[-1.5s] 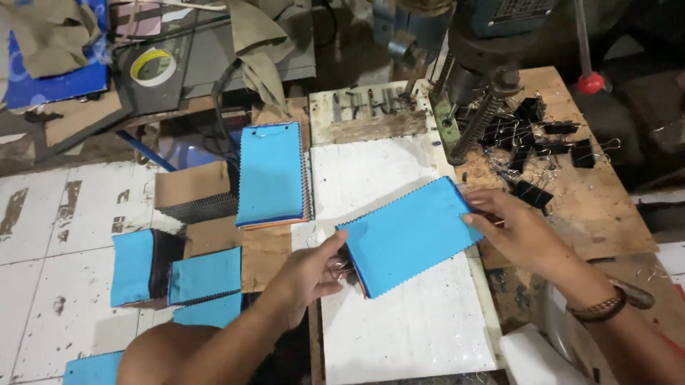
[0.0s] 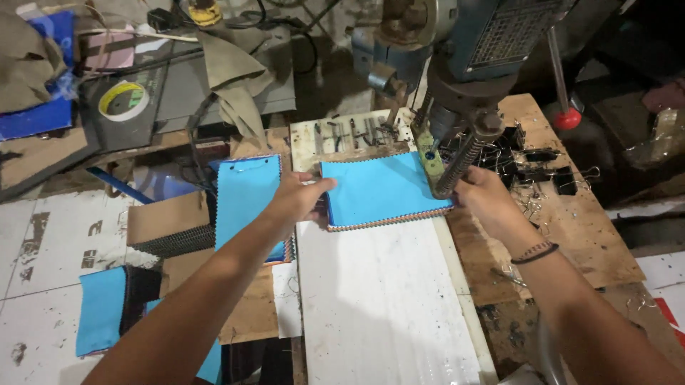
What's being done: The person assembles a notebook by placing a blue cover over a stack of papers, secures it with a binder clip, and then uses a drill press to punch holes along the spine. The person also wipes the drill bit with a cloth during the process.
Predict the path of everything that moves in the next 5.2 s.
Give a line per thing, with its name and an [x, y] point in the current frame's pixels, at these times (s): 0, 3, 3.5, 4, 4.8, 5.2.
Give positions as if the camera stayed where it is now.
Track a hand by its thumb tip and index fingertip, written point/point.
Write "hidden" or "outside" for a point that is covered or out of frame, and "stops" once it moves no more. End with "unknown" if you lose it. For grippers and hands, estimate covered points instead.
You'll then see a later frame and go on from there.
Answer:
drill press feed lever with red knobs: [561, 88] hidden [559, 86] [550, 85] [544, 83] [542, 81]
left hand: [336, 182]/[308, 181] [420, 219]/[411, 169] stops

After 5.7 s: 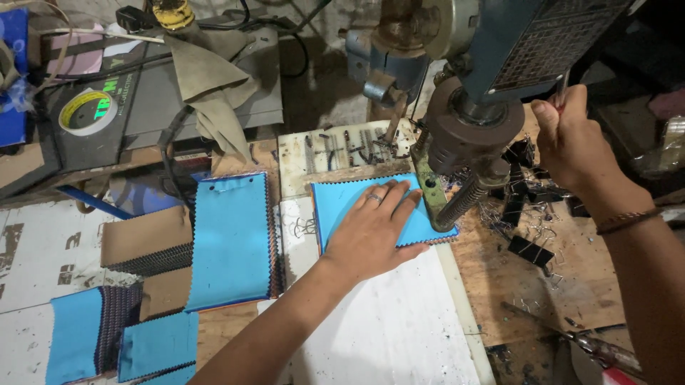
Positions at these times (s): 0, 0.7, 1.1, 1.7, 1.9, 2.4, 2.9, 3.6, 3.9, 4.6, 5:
blue-covered stack with binder clip: [383, 214] [382, 214] [383, 214] [383, 213] [382, 213] [381, 213] [382, 213] [381, 213] [381, 213] [383, 215] [402, 216]
drill press feed lever with red knobs: [562, 91] [558, 91] [557, 91] [553, 93] [552, 94] [551, 94] [551, 93] [549, 93] [575, 82] [657, 48] outside
left hand: [427, 248]/[417, 192] [427, 247]/[417, 191] [427, 247]/[417, 191] [426, 247]/[417, 191] [426, 247]/[416, 191] [427, 247]/[416, 191] [427, 247]/[417, 191] [427, 246]/[417, 190] [427, 247]/[417, 191] [428, 248]/[419, 191] [443, 242]/[439, 200]
right hand: [538, 105]/[553, 117] [537, 100]/[551, 109] [533, 99]/[547, 108] [532, 95]/[546, 108] [533, 95]/[546, 106] [533, 95]/[544, 101] [529, 92]/[543, 95] [525, 88]/[555, 67] [528, 89]/[549, 74] [529, 84]/[552, 58] [531, 91]/[536, 95]

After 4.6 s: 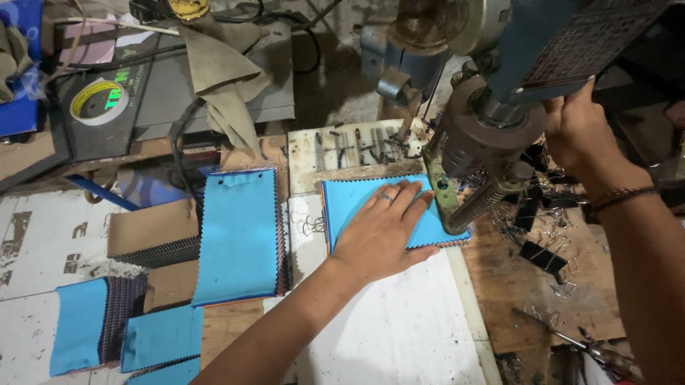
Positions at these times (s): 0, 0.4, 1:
blue-covered stack with binder clip: [393, 214] [415, 216] [453, 236]
drill press feed lever with red knobs: outside outside [664, 47]
left hand: [438, 249]/[430, 192] [455, 244]/[452, 201] outside
right hand: [548, 85]/[573, 59] [549, 93]/[555, 97] [563, 138]/[552, 107]

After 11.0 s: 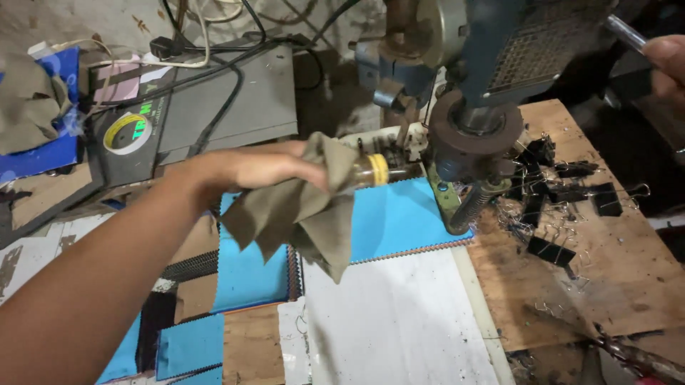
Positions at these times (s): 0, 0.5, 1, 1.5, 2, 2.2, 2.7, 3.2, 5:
yellow-capped bottle wrapped in khaki cloth: [310, 196] [352, 203] [358, 203] [357, 202] [358, 202] [357, 201] [356, 201] [356, 202] [208, 177]
left hand: [350, 189]/[344, 180] [388, 192]/[350, 175] [393, 187]/[379, 203] [388, 184]/[392, 193] [391, 182]/[391, 195] [391, 183]/[388, 196] [389, 182]/[392, 195] [391, 187]/[354, 177] [181, 191]/[123, 206]

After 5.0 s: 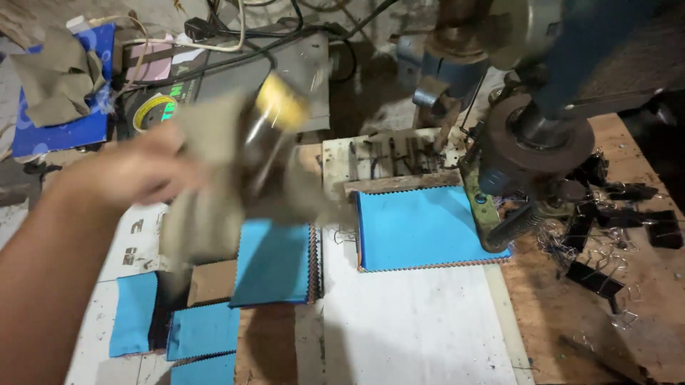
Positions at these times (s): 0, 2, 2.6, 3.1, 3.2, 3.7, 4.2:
yellow-capped bottle wrapped in khaki cloth: [238, 169] [277, 84] stops
left hand: [210, 182]/[152, 193] [459, 241]/[455, 214] stops

